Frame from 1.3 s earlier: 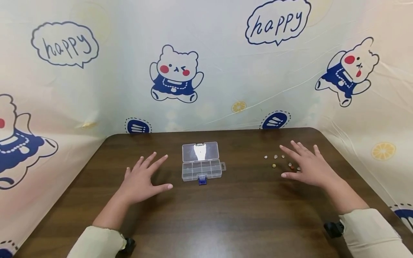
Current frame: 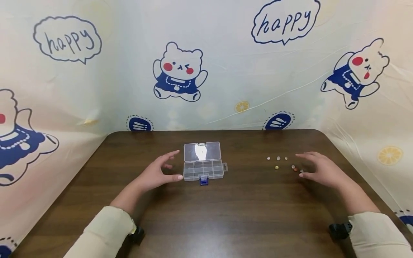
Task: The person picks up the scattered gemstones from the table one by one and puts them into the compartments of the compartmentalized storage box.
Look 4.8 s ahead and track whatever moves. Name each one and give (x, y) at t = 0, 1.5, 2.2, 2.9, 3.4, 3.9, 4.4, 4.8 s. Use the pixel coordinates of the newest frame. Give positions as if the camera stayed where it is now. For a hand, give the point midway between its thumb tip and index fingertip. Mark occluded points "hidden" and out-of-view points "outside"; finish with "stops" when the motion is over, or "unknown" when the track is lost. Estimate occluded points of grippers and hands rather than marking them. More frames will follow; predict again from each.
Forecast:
small pale gemstone: (302, 171) (302, 171) (304, 172) (304, 172) (300, 169) (289, 168) (275, 166) (268, 163)
left hand: (174, 164) (181, 169) stops
right hand: (293, 166) (295, 169) (299, 174) (298, 175) (294, 170) (284, 169) (269, 167) (262, 165)

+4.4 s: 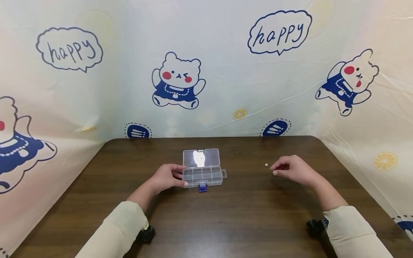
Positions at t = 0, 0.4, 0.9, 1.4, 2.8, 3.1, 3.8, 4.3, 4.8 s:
small pale gemstone: (272, 171) (265, 169) (254, 164) (242, 161) (219, 163) (216, 165) (215, 168) hidden hidden
right hand: (267, 173) (260, 170) (249, 166) (236, 163) (213, 165) (210, 167) (209, 169) (211, 168) (213, 166)

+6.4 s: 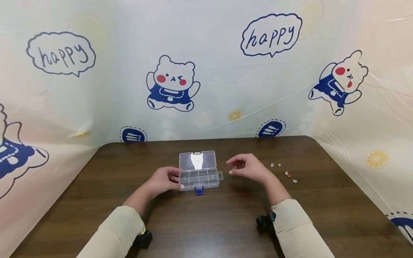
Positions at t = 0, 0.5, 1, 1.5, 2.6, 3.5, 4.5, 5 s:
right hand: (222, 169) (229, 171) (238, 171) (245, 172) (261, 172) (277, 172) (290, 176) (290, 180)

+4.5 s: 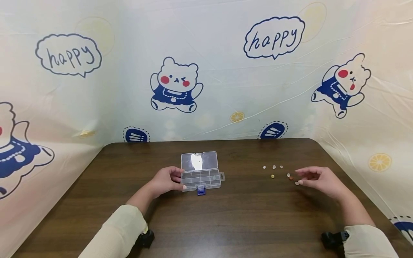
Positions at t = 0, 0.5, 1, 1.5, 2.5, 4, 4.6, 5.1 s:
small pale gemstone: (297, 183) (297, 183) (297, 183) (297, 183) (296, 183) (276, 179) (268, 176) (260, 175)
right hand: (292, 178) (292, 182) (291, 184) (290, 185) (289, 185) (270, 180) (263, 177) (255, 177)

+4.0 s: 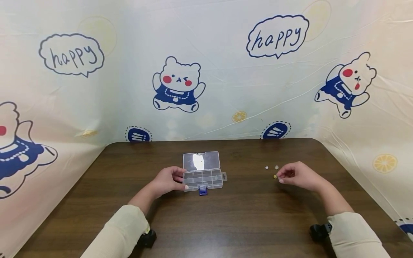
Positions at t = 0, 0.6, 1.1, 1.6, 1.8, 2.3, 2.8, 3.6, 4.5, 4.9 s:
small pale gemstone: (279, 179) (271, 177) (263, 175) (255, 175) (253, 175) (248, 175) (242, 174) (230, 174) (223, 173) (219, 174)
right hand: (273, 180) (266, 178) (257, 177) (250, 177) (247, 177) (243, 177) (235, 176) (224, 176) (216, 175) (213, 176)

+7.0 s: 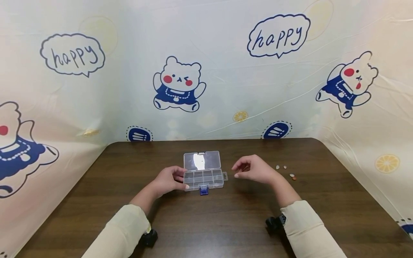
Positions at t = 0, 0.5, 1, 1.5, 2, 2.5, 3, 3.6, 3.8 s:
right hand: (228, 174) (233, 173) (238, 171) (245, 170) (250, 169) (255, 170) (260, 170) (267, 170) (269, 171)

